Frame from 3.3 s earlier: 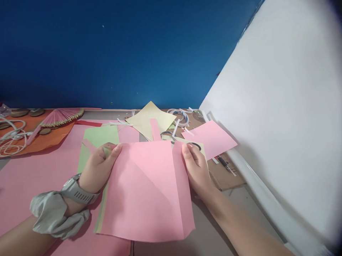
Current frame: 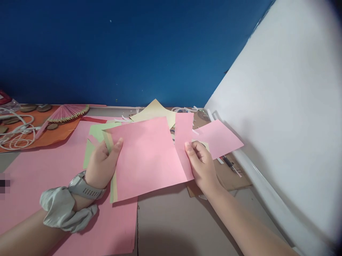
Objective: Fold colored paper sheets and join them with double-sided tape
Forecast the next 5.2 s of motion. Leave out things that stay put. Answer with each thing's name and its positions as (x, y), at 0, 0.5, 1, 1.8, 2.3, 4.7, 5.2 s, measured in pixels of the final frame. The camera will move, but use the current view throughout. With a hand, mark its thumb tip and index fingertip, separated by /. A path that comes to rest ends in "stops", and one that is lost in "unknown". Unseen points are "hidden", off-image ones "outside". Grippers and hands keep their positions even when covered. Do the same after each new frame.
pink paper sheet with yellow-green edge: (146, 159) (144, 153) (145, 151) (141, 147) (143, 138) (123, 124) (205, 221)
wide torn pink paper strip: (184, 142) (181, 139) (182, 136) (180, 132) (184, 146) (162, 152) (128, 164)
left hand: (124, 141)/(120, 154) (120, 138)/(120, 146) (128, 143)/(127, 151) (120, 141)/(122, 151) (126, 142)/(126, 153) (97, 136)/(109, 131) (147, 205)/(132, 226)
right hand: (186, 144)/(193, 157) (184, 146)/(188, 158) (189, 144)/(191, 153) (184, 146)/(188, 155) (190, 143)/(196, 158) (175, 155)/(169, 153) unknown

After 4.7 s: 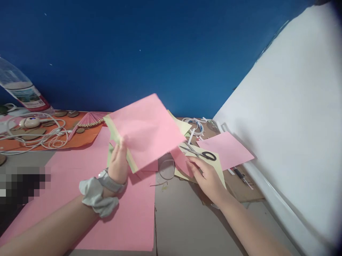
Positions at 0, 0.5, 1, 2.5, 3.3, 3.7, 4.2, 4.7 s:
pink paper sheet with yellow-green edge: (144, 132) (229, 216) (182, 164) hidden (176, 175) (174, 180) (176, 187) (176, 189)
wide torn pink paper strip: (181, 159) (153, 167) (118, 177) stops
left hand: (125, 141)/(131, 137) (176, 202)/(161, 220) (159, 160)/(161, 162) unknown

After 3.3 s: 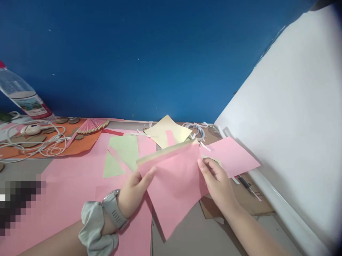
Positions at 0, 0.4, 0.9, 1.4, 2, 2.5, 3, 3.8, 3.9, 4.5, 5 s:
pink paper sheet with yellow-green edge: (174, 185) (174, 191) (176, 198) (177, 200) (181, 204) (184, 205) (212, 242) (208, 240) (209, 240) (205, 231) (203, 228)
thin double-sided tape roll: (166, 178) (166, 178) (166, 178) (166, 178) (166, 178) (166, 178) (166, 178) (168, 179) (167, 178) (212, 137) (201, 138)
left hand: (157, 170)/(158, 182) (147, 162)/(142, 179) (152, 167)/(145, 182) (154, 167)/(144, 182) (156, 169)/(145, 183) (157, 169)/(149, 185) outside (179, 248)/(164, 247) (179, 246)/(163, 246) (176, 229)/(163, 234) (176, 226)/(163, 230)
right hand: (198, 162)/(199, 171) (193, 171)/(184, 175) (197, 165)/(193, 175) (199, 162)/(196, 173) (206, 160)/(198, 169) (208, 159)/(207, 173) (211, 193)/(213, 200) (176, 195)/(168, 184) (174, 190)/(171, 187) (204, 157)/(214, 141) (191, 165)/(191, 156)

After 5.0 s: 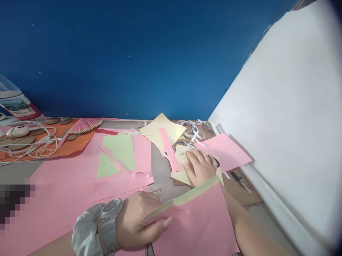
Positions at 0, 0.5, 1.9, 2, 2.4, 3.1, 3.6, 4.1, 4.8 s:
pink paper sheet with yellow-green edge: (193, 220) (195, 220) (186, 210) (176, 204) (168, 192) stops
thin double-sided tape roll: (194, 135) (194, 135) (196, 141) (206, 139) (175, 160) (164, 185) (170, 199) (168, 181) (173, 187)
left hand: (170, 221)/(157, 226) (169, 219)/(156, 225) (164, 194)/(163, 180) (158, 183)/(156, 168) (147, 172)/(143, 153) (154, 179)/(162, 187) (164, 185)/(168, 200) (166, 188)/(174, 194) (174, 207)/(184, 214)
right hand: (186, 161)/(185, 153) (183, 165)/(184, 166) (205, 150)/(202, 149) (215, 147)/(209, 149) (187, 164)/(186, 172) (177, 182)/(179, 189) (175, 185)/(169, 185) (183, 174)/(175, 163) (178, 174)/(174, 169)

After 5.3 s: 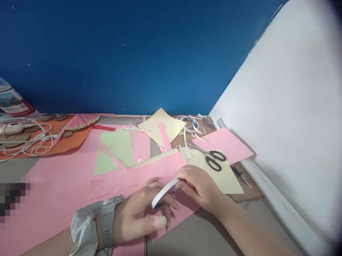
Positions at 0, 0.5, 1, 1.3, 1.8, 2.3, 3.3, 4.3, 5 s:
thin double-sided tape roll: (166, 194) (164, 184) (163, 185) (164, 185) (163, 186) (170, 187) (174, 177) (175, 180) (180, 174)
left hand: (173, 219)/(184, 213) (170, 202)/(172, 210) (169, 198)/(166, 214) (170, 199)/(169, 212) (170, 198)/(171, 210) (169, 204)/(176, 212) (162, 183)/(169, 186) (158, 176)/(156, 191) (160, 180)/(158, 197)
right hand: (177, 182)/(177, 184) (176, 196)/(176, 180) (174, 190)/(177, 185) (178, 184)/(180, 187) (186, 181)/(180, 188) (175, 186)/(178, 174) (184, 170)/(183, 175) (185, 183)/(190, 190) (187, 179)/(184, 181)

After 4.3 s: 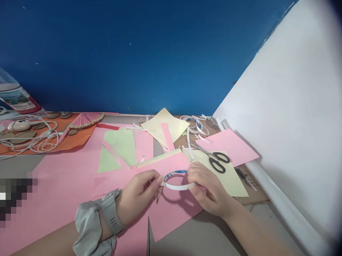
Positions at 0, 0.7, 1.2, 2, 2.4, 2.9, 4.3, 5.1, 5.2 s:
thin double-sided tape roll: (178, 181) (184, 174) (187, 178) (218, 186) (212, 188) (218, 184) (223, 194) stops
left hand: (162, 177)/(159, 191) (164, 180)/(161, 198) (162, 185)/(158, 198) (170, 203)/(162, 216) (167, 215)/(158, 231) (163, 212)/(157, 227) (159, 231)/(149, 246) (161, 235)/(150, 247) (161, 236)/(151, 246)
right hand: (189, 185)/(194, 191) (191, 180)/(189, 182) (195, 177)/(194, 184) (216, 187)/(217, 193) (221, 196)/(224, 204) (224, 193)/(225, 200) (219, 207)/(220, 211) (216, 205)/(218, 209) (216, 205)/(218, 209)

